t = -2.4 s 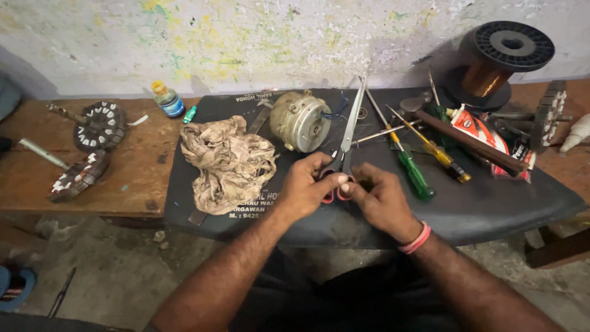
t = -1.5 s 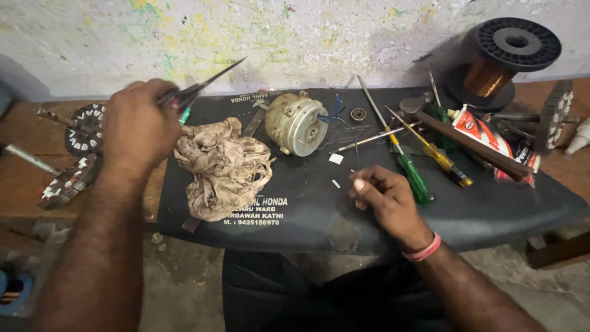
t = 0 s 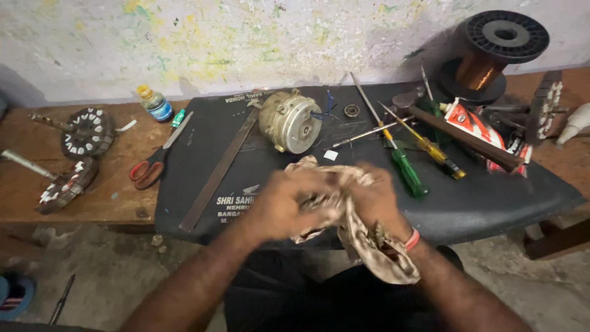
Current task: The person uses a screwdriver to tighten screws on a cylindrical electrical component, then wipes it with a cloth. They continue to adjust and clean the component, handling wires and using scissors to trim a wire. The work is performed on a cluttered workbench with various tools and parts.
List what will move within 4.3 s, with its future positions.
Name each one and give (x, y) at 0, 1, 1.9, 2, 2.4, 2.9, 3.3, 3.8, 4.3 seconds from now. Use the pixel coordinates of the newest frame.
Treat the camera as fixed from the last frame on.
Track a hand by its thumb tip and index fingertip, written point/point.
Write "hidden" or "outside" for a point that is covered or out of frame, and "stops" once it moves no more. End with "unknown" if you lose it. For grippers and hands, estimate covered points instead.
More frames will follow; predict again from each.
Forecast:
stained beige cloth: (350, 210) (308, 198) (302, 188) (302, 189) (310, 206) (312, 197) (307, 200) (304, 189) (314, 190)
left hand: (329, 209)/(332, 189) (303, 93)/(298, 96) (302, 96)/(298, 100) (301, 96)/(297, 99) (301, 95)/(298, 98) (301, 95)/(297, 99) (300, 95)/(295, 98) (295, 96)/(294, 98) (294, 94)/(293, 99)
right hand: (347, 171)/(339, 171) (295, 157)/(317, 127) (292, 156)/(301, 121) (294, 160)/(297, 131) (301, 186)/(294, 169) (309, 149)/(318, 133) (291, 179)/(297, 163) (295, 170)/(292, 141) (308, 150)/(317, 134)

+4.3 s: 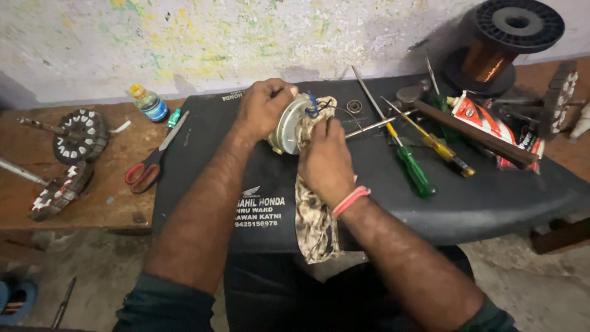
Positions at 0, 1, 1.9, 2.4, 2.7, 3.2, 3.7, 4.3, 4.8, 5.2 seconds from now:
stained beige cloth: (315, 189) (312, 199) (317, 202) (313, 183) (300, 170) (310, 179) (307, 176) (304, 179) (379, 136) (312, 155)
cylindrical metal motor with wires: (289, 124) (292, 119) (285, 126) (271, 135) (265, 140) (271, 132) (268, 131) (266, 134) (263, 139) (263, 139)
left hand: (293, 90)/(293, 95) (289, 92)/(289, 93) (272, 102)/(282, 95) (261, 109)/(267, 103) (258, 110)/(265, 107) (260, 111)/(267, 104) (259, 110)/(266, 100) (256, 111)/(264, 102) (251, 188)/(255, 196) (332, 155)/(348, 145)
right hand: (309, 148)/(317, 131) (299, 178)/(295, 165) (305, 176)/(305, 164) (307, 130)/(303, 113) (281, 140)/(266, 124) (303, 129)/(301, 114) (305, 121)/(309, 118) (294, 124)/(298, 115) (409, 89)/(414, 60) (317, 207)/(328, 158)

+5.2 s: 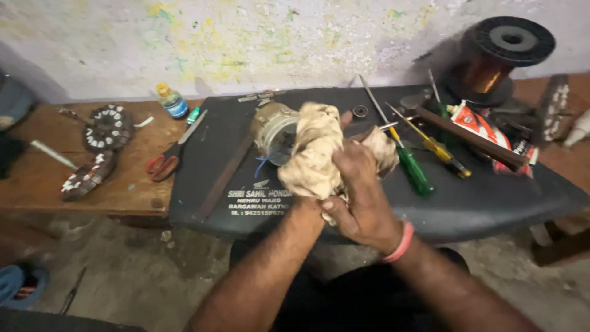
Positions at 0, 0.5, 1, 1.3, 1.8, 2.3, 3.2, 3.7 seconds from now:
stained beige cloth: (324, 152) (425, 90) (341, 129) (335, 139) (335, 147) (399, 124) (333, 158) (160, 105)
left hand: (342, 154)/(357, 147) (353, 160)/(365, 139) (345, 120)/(354, 116) (321, 118)/(350, 119) (343, 159)/(365, 158) (392, 220)/(354, 147) (333, 163)/(315, 131) (177, 112)/(164, 82)
right hand: (327, 198)/(340, 153) (426, 98)/(427, 86) (356, 183)/(362, 138) (383, 179)/(381, 127) (350, 138)/(353, 133) (454, 92)/(409, 84) (387, 229)/(347, 155) (358, 179)/(361, 166)

